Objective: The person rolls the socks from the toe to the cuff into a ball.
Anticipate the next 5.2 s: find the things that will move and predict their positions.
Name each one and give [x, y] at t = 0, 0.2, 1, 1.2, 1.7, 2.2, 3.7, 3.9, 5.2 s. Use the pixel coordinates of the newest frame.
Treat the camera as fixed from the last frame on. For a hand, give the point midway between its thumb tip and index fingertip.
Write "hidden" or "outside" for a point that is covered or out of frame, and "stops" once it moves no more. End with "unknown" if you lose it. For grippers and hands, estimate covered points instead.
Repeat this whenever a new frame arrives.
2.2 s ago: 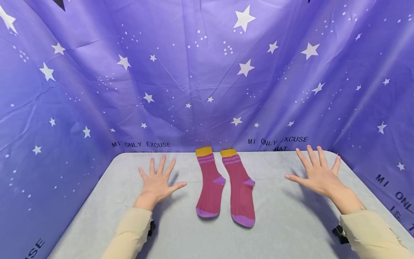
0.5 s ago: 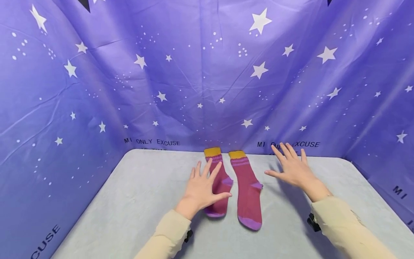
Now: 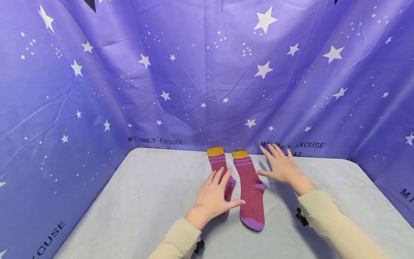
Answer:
magenta sock with yellow cuff: [251, 191] [251, 191] [251, 191] [251, 191] [252, 191] [251, 189] [222, 182] stops
left hand: [240, 184] [242, 186] [248, 200] [246, 205] [247, 213] [246, 213] [213, 206] [211, 207] [209, 206]
right hand: [263, 160] [259, 162] [258, 166] [257, 165] [257, 168] [254, 166] [223, 155] [226, 159] [228, 195]

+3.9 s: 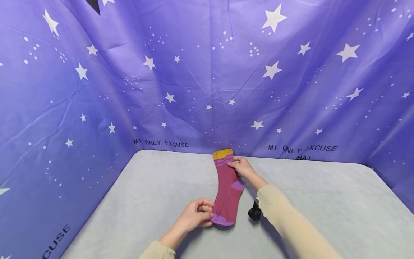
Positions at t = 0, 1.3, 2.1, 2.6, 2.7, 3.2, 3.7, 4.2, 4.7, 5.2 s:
right hand: [232, 162] [234, 201] [232, 223] [232, 223] [232, 222] [235, 215] [238, 213] [236, 216] [235, 220] [236, 213]

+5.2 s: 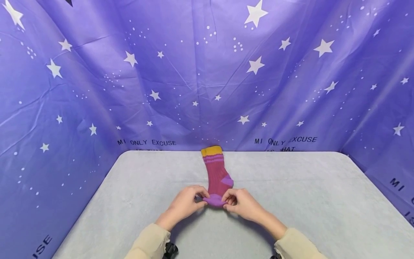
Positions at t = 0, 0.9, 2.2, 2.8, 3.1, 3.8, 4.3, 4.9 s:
right hand: [227, 207] [230, 200] [229, 202] [230, 197] [231, 196] stops

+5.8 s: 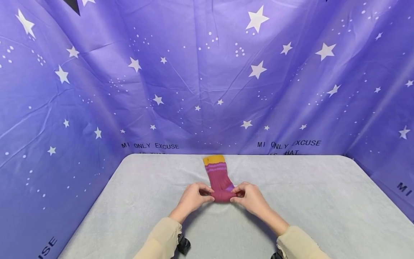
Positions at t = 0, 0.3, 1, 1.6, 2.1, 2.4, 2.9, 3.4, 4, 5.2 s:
right hand: [235, 198] [234, 192] [235, 190] [234, 190] [232, 193] [232, 195] [234, 192] [232, 194] [232, 197] [228, 192]

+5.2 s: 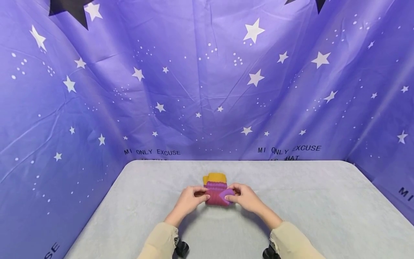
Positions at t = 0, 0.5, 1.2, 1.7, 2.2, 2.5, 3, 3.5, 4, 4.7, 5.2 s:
magenta sock with yellow cuff: [217, 192] [217, 191] [216, 188] [216, 187] [215, 186] [216, 185] [216, 184] [216, 182] [215, 181] [216, 190] [215, 190]
magenta sock with yellow cuff: [217, 194] [217, 192] [216, 190] [216, 188] [215, 188] [216, 187] [216, 185] [216, 182] [215, 181] [216, 190] [215, 190]
left hand: [212, 196] [213, 195] [212, 190] [212, 188] [212, 185] [213, 184] [212, 186] [212, 183] [211, 181] [211, 190] [210, 189]
right hand: [229, 197] [227, 192] [228, 189] [228, 186] [225, 187] [226, 187] [226, 186] [225, 184] [223, 183] [223, 191] [222, 189]

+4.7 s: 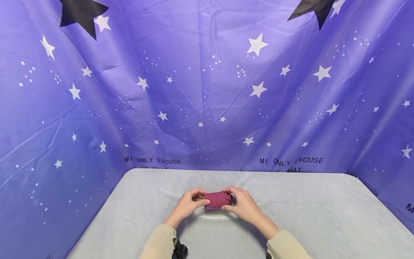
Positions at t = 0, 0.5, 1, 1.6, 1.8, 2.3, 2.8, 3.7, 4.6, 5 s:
left hand: [212, 200] [211, 199] [214, 196] [216, 193] [217, 194] [218, 197] [217, 194] [225, 193] [227, 195] [231, 200]
right hand: [224, 201] [223, 199] [221, 195] [222, 192] [222, 193] [223, 194] [229, 188] [234, 189] [243, 185] [251, 180]

